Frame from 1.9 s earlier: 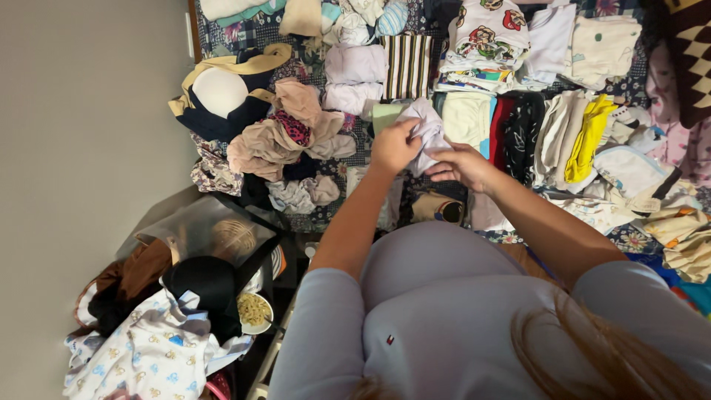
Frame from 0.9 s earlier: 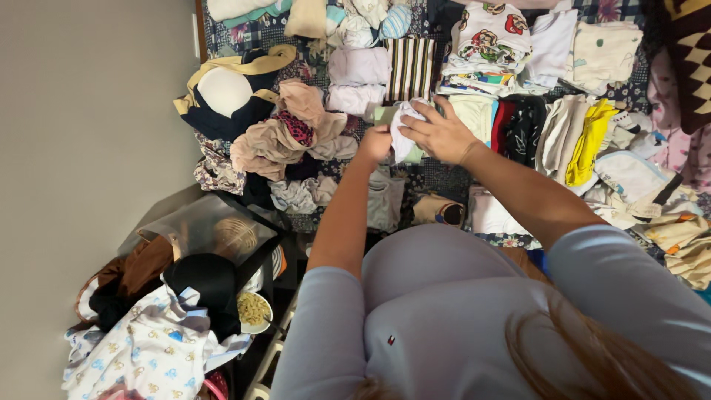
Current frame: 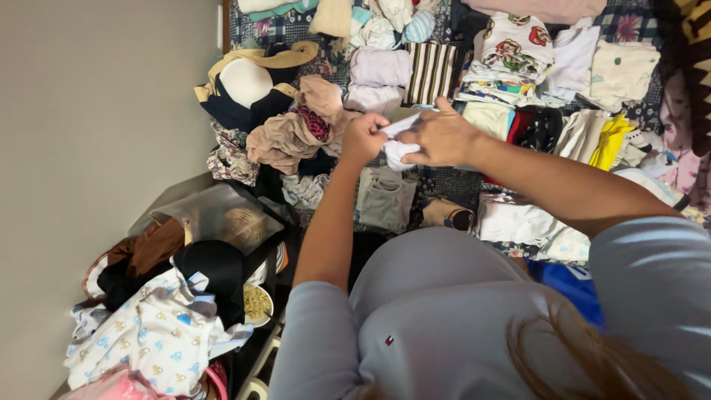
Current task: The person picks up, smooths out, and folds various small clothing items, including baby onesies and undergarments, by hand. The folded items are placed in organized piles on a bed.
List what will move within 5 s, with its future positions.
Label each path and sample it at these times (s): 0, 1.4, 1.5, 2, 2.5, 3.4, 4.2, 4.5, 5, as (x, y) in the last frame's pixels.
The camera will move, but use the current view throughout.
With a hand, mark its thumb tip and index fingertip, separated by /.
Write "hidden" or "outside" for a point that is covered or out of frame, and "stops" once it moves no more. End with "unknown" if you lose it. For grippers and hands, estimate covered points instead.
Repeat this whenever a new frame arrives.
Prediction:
lavender underwear: (400, 144) (343, 88) (335, 87) (350, 93) (370, 89) stops
peach underwear: (321, 96) (321, 96) (321, 96) (302, 100) (289, 117) (355, 105) (364, 103) (392, 105) (376, 92)
left hand: (382, 132)/(383, 125) (321, 127)/(315, 116) (325, 125)/(321, 110) (302, 118)/(295, 109) (251, 116)/(250, 120) (281, 141)/(276, 137) (260, 143)/(269, 126) (279, 159)/(295, 151) (289, 140)/(277, 139)
right hand: (409, 162)/(408, 142) (354, 82)/(354, 71) (346, 91)/(344, 71) (366, 86)/(367, 78) (290, 119)/(270, 76) (421, 71)/(411, 64) (470, 88)/(453, 94) (509, 46)/(493, 49) (488, 62)/(497, 44)

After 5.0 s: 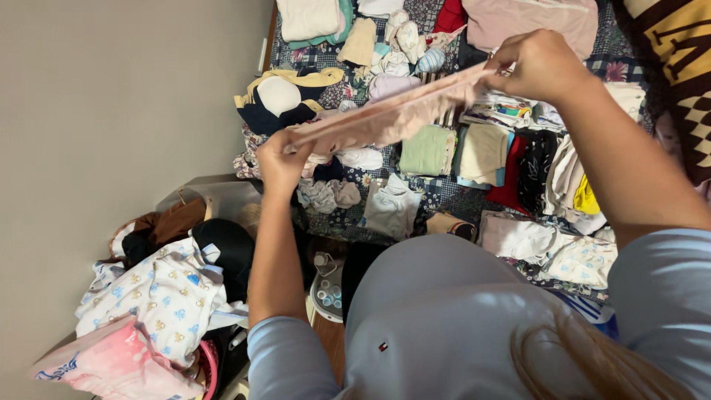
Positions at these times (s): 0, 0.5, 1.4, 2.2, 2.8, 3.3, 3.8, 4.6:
peach underwear: (391, 114) (389, 112) (435, 159) (424, 144) (432, 150) (434, 176) (426, 165) (438, 154)
left hand: (311, 140)/(301, 138) (288, 122)/(293, 121) (330, 146)/(336, 138) (401, 139)/(402, 142) (432, 149)/(432, 134) (431, 173)/(437, 147) (415, 128)/(418, 127) (438, 155)/(430, 137)
right hand: (487, 89)/(496, 75) (496, 64)/(506, 60) (549, 98)/(537, 104) (419, 148)/(414, 137) (440, 141)/(442, 138) (451, 164)/(446, 159) (436, 176)/(429, 170) (445, 169)/(442, 168)

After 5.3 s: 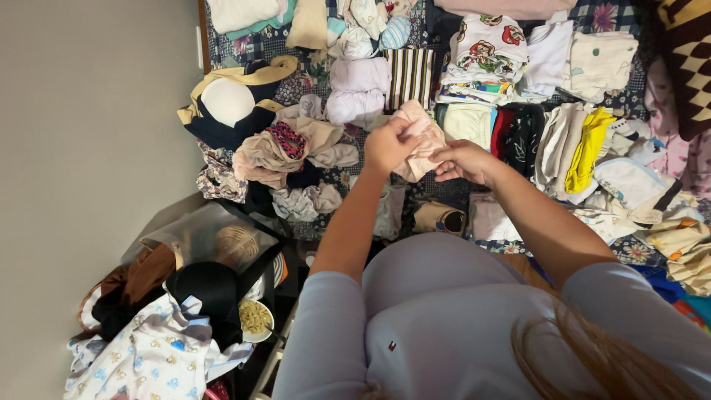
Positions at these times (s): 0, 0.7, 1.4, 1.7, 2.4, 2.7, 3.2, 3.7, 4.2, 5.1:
peach underwear: (419, 140) (416, 140) (411, 140) (401, 133) (394, 147) (390, 145) (394, 161) (383, 163) (349, 103) (362, 82)
cream underwear: (262, 158) (262, 158) (262, 158) (262, 158) (262, 158) (262, 158) (262, 158) (262, 158) (262, 158) (275, 164)
pink leopard-print underwear: (287, 139) (287, 139) (287, 139) (287, 139) (287, 139) (287, 139) (287, 139) (287, 139) (287, 139) (246, 154)
left hand: (410, 136)/(406, 126) (413, 133)/(400, 123) (400, 134)/(398, 121) (396, 137)/(397, 127) (383, 129)/(389, 120) (389, 139)/(388, 122) (383, 152)/(382, 149) (372, 152)/(374, 144) (324, 140)/(320, 131) (257, 170)/(253, 162)
right hand: (434, 156)/(431, 153) (430, 155)/(428, 154) (424, 153)/(419, 151) (420, 162)/(397, 138) (411, 166)/(407, 154) (407, 166)/(399, 153) (409, 175)/(406, 163) (375, 158)/(379, 145) (358, 89)/(361, 97) (297, 143)/(302, 123)

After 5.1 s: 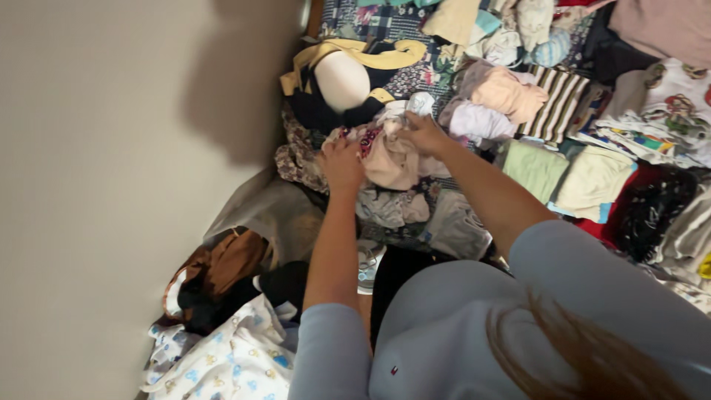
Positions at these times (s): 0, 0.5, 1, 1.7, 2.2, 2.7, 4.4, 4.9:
small white baby sock: (420, 106) (449, 51) hidden hidden hidden hidden hidden hidden
white briefs with blue logo: (431, 164) (431, 164) (431, 164) (422, 128) (476, 136) (446, 195) (487, 114) (490, 117)
cream underwear: (388, 158) (378, 155) (369, 155) (382, 130) stops
pink leopard-print underwear: (360, 139) (354, 143) (333, 148) (335, 150) (356, 158) stops
left hand: (357, 157)/(356, 147) (346, 162)/(347, 159) (318, 166)/(323, 163) (366, 167)/(347, 154) (421, 151)/(413, 115) (457, 168)/(453, 144) (386, 142)/(372, 114) (370, 159)/(362, 166)
right hand: (400, 136)/(406, 115) (433, 75)/(442, 55) (401, 127)/(397, 119) (442, 99)/(429, 88) (563, 133)/(517, 111) (478, 136)/(447, 164) (600, 1)/outside (609, 3)/outside

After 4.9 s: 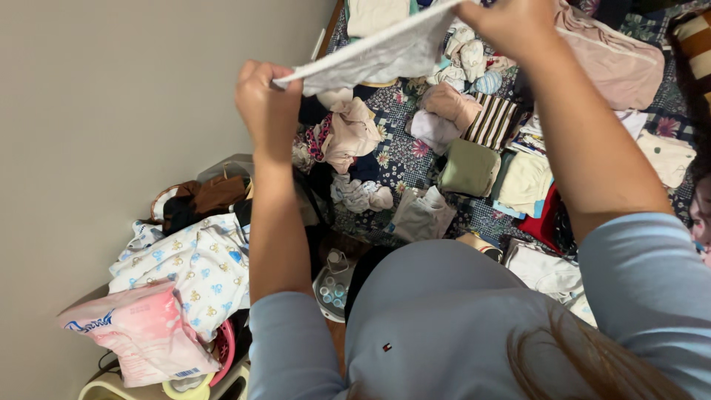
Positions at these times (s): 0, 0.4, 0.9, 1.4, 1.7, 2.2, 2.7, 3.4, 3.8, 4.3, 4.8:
white briefs with blue logo: (375, 56) (382, 100) (367, 104) (381, 123) (362, 128) (336, 135) (347, 119) (412, 158) (414, 132) (464, 50) hidden
left hand: (294, 75)/(287, 77) (318, 77)/(319, 85) (356, 100)/(344, 90) (368, 136)/(327, 103) (355, 149)/(337, 115) (295, 138)/(312, 124) (330, 138)/(299, 109) (369, 201)/(363, 186) (370, 183)/(368, 174) (370, 171)/(369, 163) (365, 147)/(362, 136)
right hand: (460, 5)/(482, 6) (440, 14)/(434, 25) (389, 103)/(392, 47) (396, 112)/(395, 80) (388, 137)/(365, 107) (346, 108)/(343, 97) (361, 102)/(350, 91) (420, 159)/(417, 146) (422, 132)/(421, 121) (479, 39)/(477, 37) (510, 18)/(512, 8)

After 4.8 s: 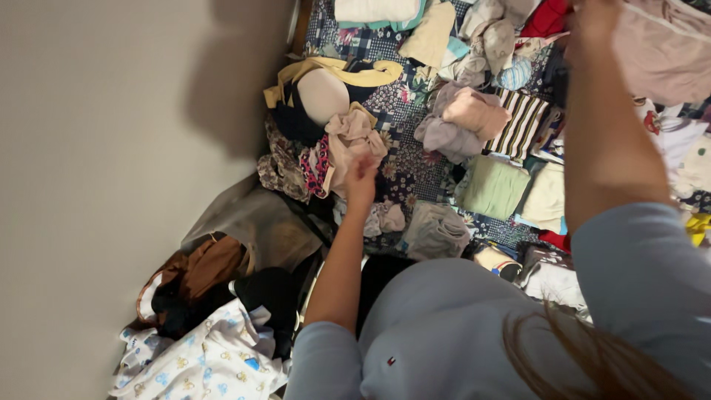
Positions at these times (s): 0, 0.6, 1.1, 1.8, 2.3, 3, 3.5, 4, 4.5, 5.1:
cream underwear: (354, 139) (370, 133) (399, 138) (431, 130) (438, 145) (442, 135) (477, 159) (489, 168) (498, 178) (513, 207)
left hand: (375, 164)/(370, 150) (371, 152)/(362, 146) (343, 160)/(334, 160) (404, 149)/(401, 138) (442, 158)/(441, 147) (348, 162)/(349, 159) (349, 176)/(352, 179) (359, 180)/(353, 183) (380, 191)/(376, 175) (432, 167)/(429, 162)
right hand: outside (398, 152)/(387, 122) (456, 111)/(461, 114) (462, 162)/(440, 95) (438, 190)/(485, 97) (566, 115)/(559, 96) (612, 121)/(598, 128) (643, 135)/(630, 139) (623, 188)/(640, 176) (625, 185)/(627, 182)

